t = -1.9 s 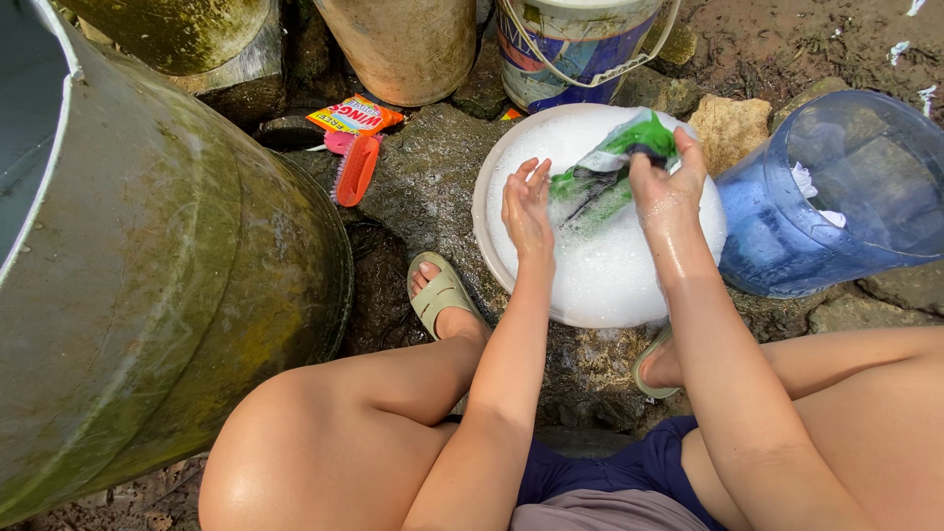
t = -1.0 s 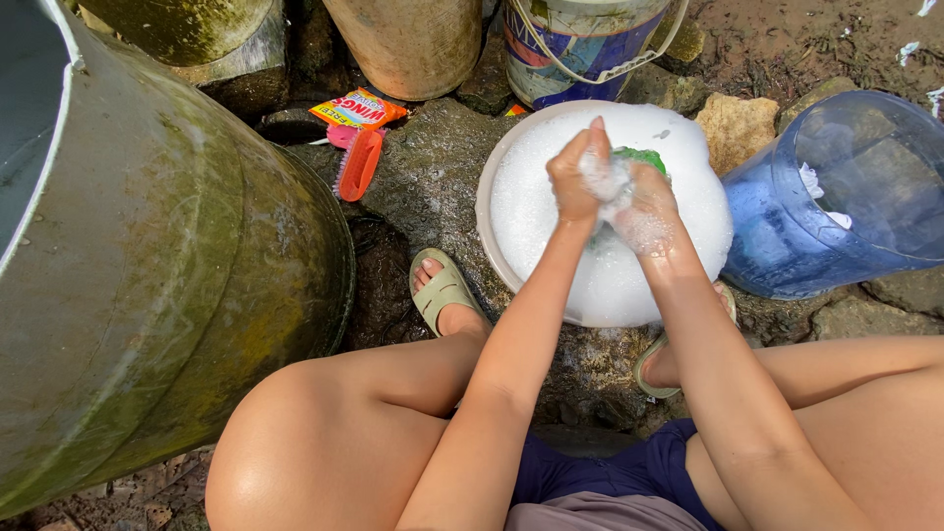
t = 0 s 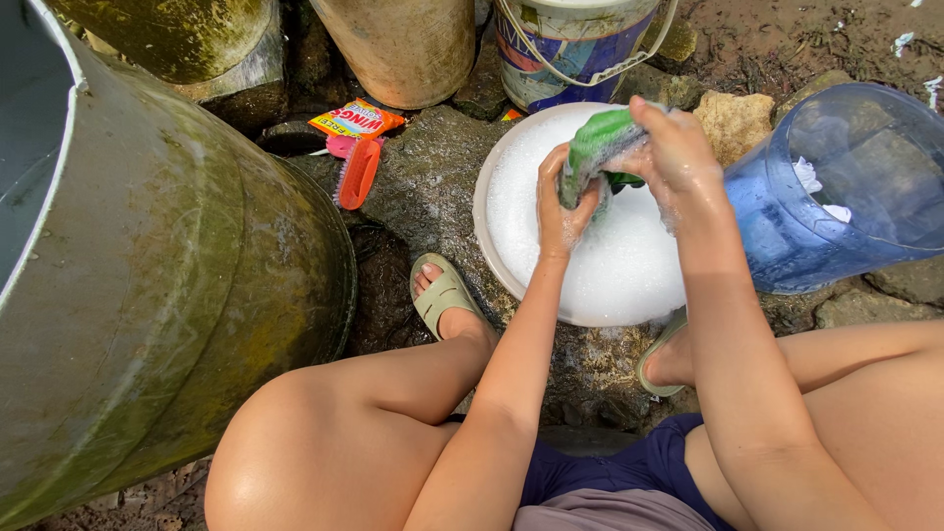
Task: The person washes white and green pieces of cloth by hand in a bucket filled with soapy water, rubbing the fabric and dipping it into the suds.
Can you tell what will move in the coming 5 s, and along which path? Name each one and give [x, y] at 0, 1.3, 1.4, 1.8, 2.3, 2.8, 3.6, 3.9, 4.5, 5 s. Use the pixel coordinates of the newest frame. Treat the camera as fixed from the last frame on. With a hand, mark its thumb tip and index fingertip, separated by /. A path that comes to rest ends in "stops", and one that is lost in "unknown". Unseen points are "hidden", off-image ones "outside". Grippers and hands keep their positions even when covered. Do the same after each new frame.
green cloth with dark trim and white patch: [605, 150] [607, 156] [609, 143] [606, 183] [578, 192] [598, 168] [578, 171] [598, 142] [621, 177] [595, 195]
left hand: [594, 183]/[577, 153] [613, 163]/[609, 123] [592, 174]/[580, 137] [664, 164]/[656, 144] [528, 158]/[513, 153] [563, 164]/[568, 147] [529, 143]/[520, 137] [570, 178]/[558, 153] [615, 157]/[624, 152] [585, 165]/[571, 152]
right hand: [641, 104]/[624, 125] [579, 172]/[584, 166] [602, 141]/[603, 137] [625, 154]/[597, 147] [642, 115]/[593, 143] [673, 121]/[627, 135] [610, 122]/[612, 148] [685, 76]/[612, 89] [642, 167]/[616, 165] [599, 180]/[606, 169]

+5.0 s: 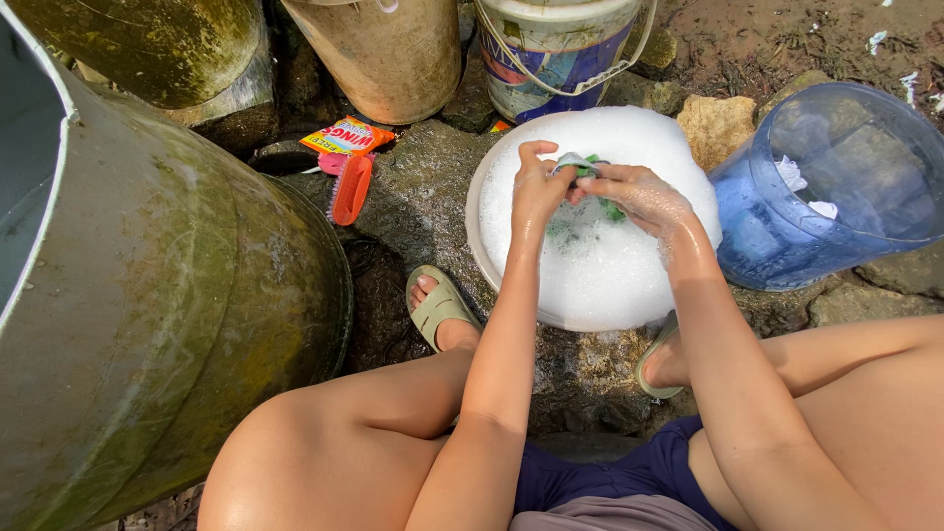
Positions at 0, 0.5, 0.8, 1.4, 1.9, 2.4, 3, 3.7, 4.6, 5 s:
green cloth with dark trim and white patch: [586, 195] [577, 196] [564, 200] [567, 216] [561, 211] [563, 224] [604, 145] [588, 190] [583, 194] [567, 186]
left hand: [574, 166]/[560, 153] [575, 132]/[589, 149] [548, 137]/[556, 157] [649, 162]/[647, 176] [627, 166]/[627, 177] [635, 159]/[630, 179] [569, 181]/[554, 165] [558, 124]/[570, 147] [652, 154]/[624, 137] [521, 166]/[502, 189]
right hand: [588, 180]/[596, 169] [610, 156]/[584, 131] [591, 192]/[582, 157] [631, 136]/[617, 155] [637, 129]/[625, 160] [640, 143]/[601, 159] [665, 96]/[621, 107] [619, 144]/[600, 146] [616, 161]/[613, 157] [622, 144]/[615, 144]

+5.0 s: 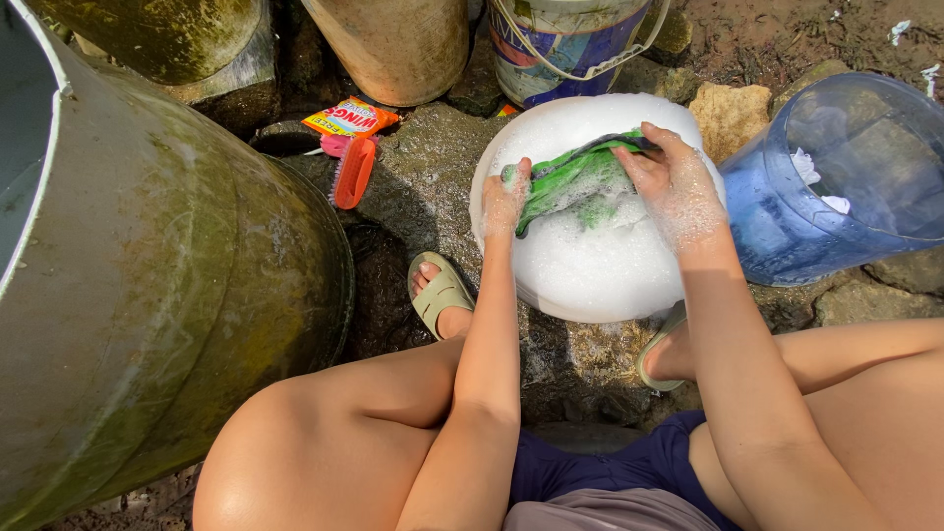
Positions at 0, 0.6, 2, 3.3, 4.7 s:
green cloth with dark trim and white patch: [578, 180] [620, 130] [612, 145] [603, 161] [602, 161]
left hand: [531, 157]/[511, 181] [580, 170]/[565, 140] [561, 179]/[560, 136] [612, 157]/[602, 145] [571, 171]/[580, 145]
right hand: [637, 137]/[630, 137] [664, 83]/[656, 80] [673, 88]/[663, 85] [648, 140]/[639, 139] [634, 162]/[634, 133]

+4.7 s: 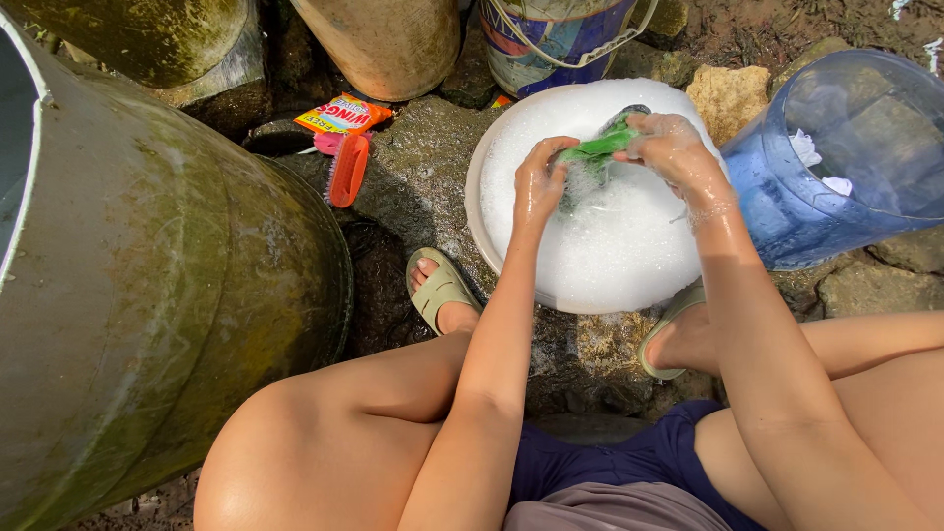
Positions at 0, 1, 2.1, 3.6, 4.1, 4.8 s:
green cloth with dark trim and white patch: [597, 155] [576, 192] [557, 187] [602, 171] [594, 156] [591, 172]
left hand: [566, 166]/[575, 139] [558, 197]/[567, 165] [597, 96]/[592, 105] [553, 117]/[550, 126] [559, 159]/[567, 129] [575, 138]/[558, 155]
right hand: [630, 156]/[630, 126] [581, 187]/[577, 165] [594, 117]/[578, 121] [644, 112]/[608, 132] [680, 107]/[624, 108] [559, 174]/[585, 173]

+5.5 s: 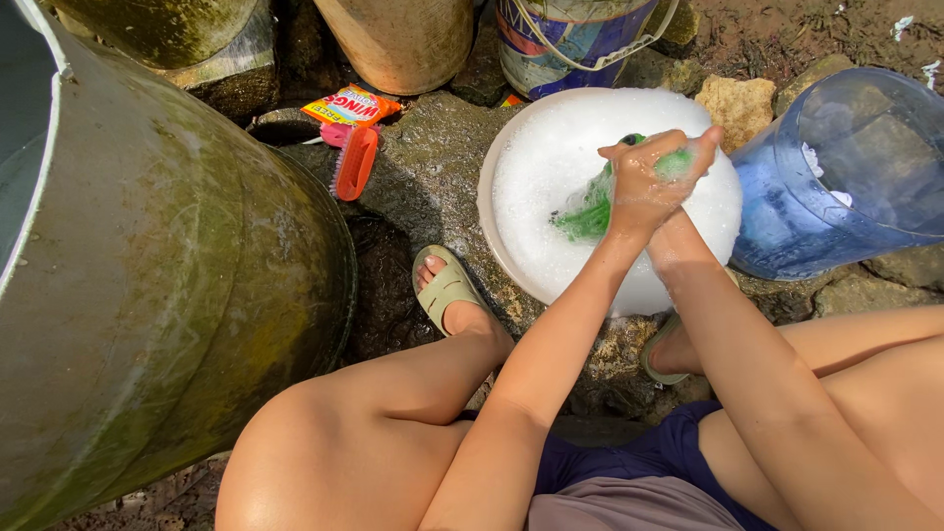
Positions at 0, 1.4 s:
green cloth with dark trim and white patch: [612, 192] [588, 179]
left hand: [691, 136]/[673, 159] [546, 139]/[535, 155]

